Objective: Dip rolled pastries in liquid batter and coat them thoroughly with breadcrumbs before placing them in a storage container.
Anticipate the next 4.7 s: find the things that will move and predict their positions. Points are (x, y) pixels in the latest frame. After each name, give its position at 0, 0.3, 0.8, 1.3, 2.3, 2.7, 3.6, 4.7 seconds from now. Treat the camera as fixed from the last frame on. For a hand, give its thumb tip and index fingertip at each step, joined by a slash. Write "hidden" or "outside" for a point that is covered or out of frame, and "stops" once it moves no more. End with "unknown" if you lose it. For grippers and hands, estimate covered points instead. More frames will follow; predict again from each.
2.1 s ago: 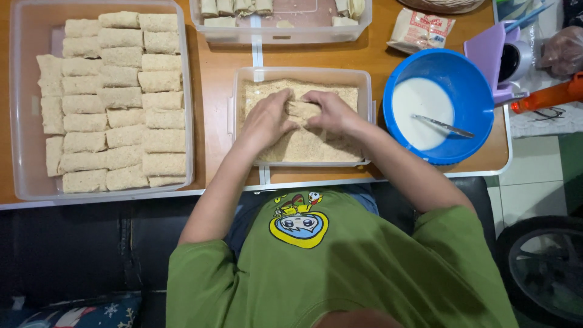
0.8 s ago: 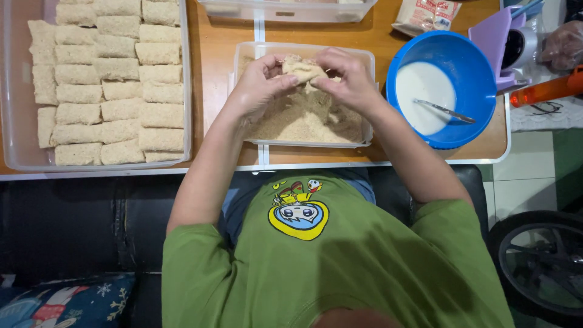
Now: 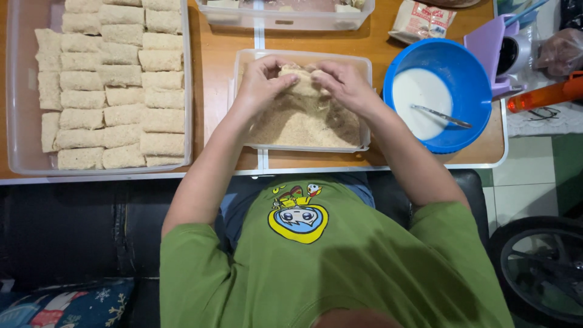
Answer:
breadcrumb-coated pastry roll: (299, 79) (293, 81) (303, 86) (294, 84) (305, 103) hidden hidden (308, 113)
left hand: (295, 75)/(295, 69) (290, 70)/(287, 69) (299, 92)/(290, 81) (285, 88)/(287, 80) (276, 123)/(277, 112) (281, 125)/(287, 106) (286, 127)/(293, 100) (284, 128)/(294, 101)
right hand: (314, 78)/(307, 73) (312, 145)/(290, 118) (316, 109)/(310, 96) (301, 102)/(305, 94) (335, 133)/(329, 120) (304, 110)/(305, 90) (309, 145)/(309, 103) (323, 144)/(322, 114)

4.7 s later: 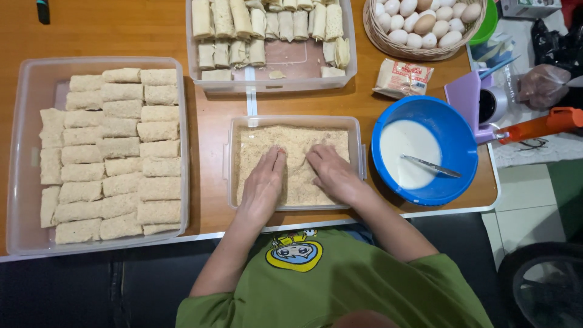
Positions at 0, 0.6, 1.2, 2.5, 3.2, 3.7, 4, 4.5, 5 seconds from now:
breadcrumb-coated pastry roll: (295, 157) hidden hidden hidden (289, 156) (289, 158) (292, 158) (293, 150) (288, 143)
left hand: (274, 173)/(281, 148) (274, 159)/(268, 135) (273, 176)/(271, 134) (282, 172)/(287, 149) (283, 175)/(273, 144) (285, 177)/(273, 142) (285, 170)/(277, 144) (286, 162)/(278, 137) (285, 152)/(279, 136)
right hand: (313, 183)/(309, 155) (295, 177)/(282, 151) (285, 186)/(275, 152) (308, 181)/(297, 150) (297, 166)/(300, 133) (297, 172)/(292, 143) (299, 172)/(292, 144) (302, 160)/(293, 141) (302, 158)/(294, 134)

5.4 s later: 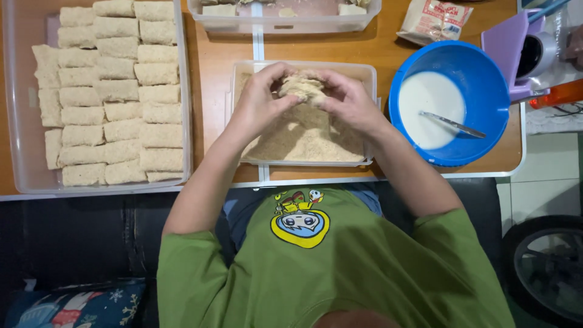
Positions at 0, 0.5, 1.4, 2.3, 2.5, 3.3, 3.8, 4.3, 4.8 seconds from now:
breadcrumb-coated pastry roll: (302, 88) (310, 86) (307, 84) (307, 85) (309, 82) (302, 85) (291, 90) (149, 90) (97, 106)
left hand: (298, 99)/(295, 77) (302, 94)/(302, 75) (302, 89)/(300, 70) (296, 76)/(299, 68) (300, 86)/(299, 64) (297, 84)/(296, 67) (290, 91)/(288, 77) (149, 87)/(147, 75) (89, 98)/(87, 94)
right hand: (314, 101)/(306, 77) (318, 96)/(314, 73) (318, 90)/(311, 74) (321, 83)/(313, 74) (318, 88)/(312, 64) (322, 77)/(312, 69) (321, 115)/(317, 108) (306, 123)/(302, 111) (305, 131)/(297, 116)

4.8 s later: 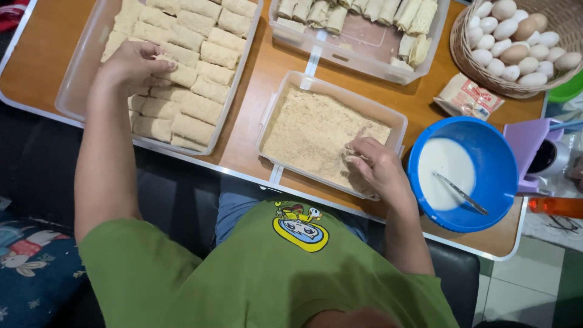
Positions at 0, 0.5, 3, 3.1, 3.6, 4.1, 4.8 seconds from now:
breadcrumb-coated pastry roll: (177, 73) (183, 73) (202, 69) stops
plain uncoated pastry roll: hidden hidden hidden (357, 57) (404, 82) (449, 132) (452, 153)
metal fork: (460, 192) (460, 192) (460, 192) (460, 192) (460, 192) (467, 192) (443, 193)
left hand: (172, 64)/(170, 60) (182, 73)/(171, 55) unknown
right hand: (353, 161)/(351, 146) (357, 162)/(356, 148) (353, 163)/(353, 159) (355, 160)/(355, 154) (359, 161)/(358, 156) (464, 184)/(468, 178) (443, 198)/(446, 192)

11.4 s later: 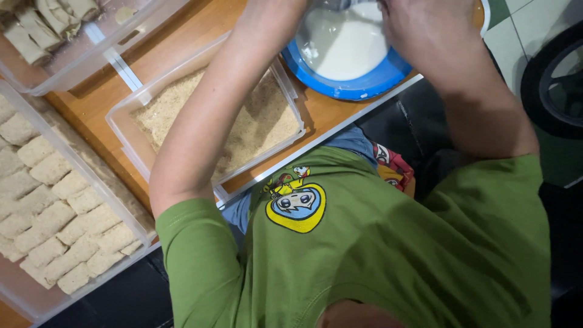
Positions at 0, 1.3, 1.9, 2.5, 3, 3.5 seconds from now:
plain uncoated pastry roll: hidden hidden (322, 40) (344, 7) outside outside
metal fork: hidden (363, 25) (371, 34) outside outside (387, 1)

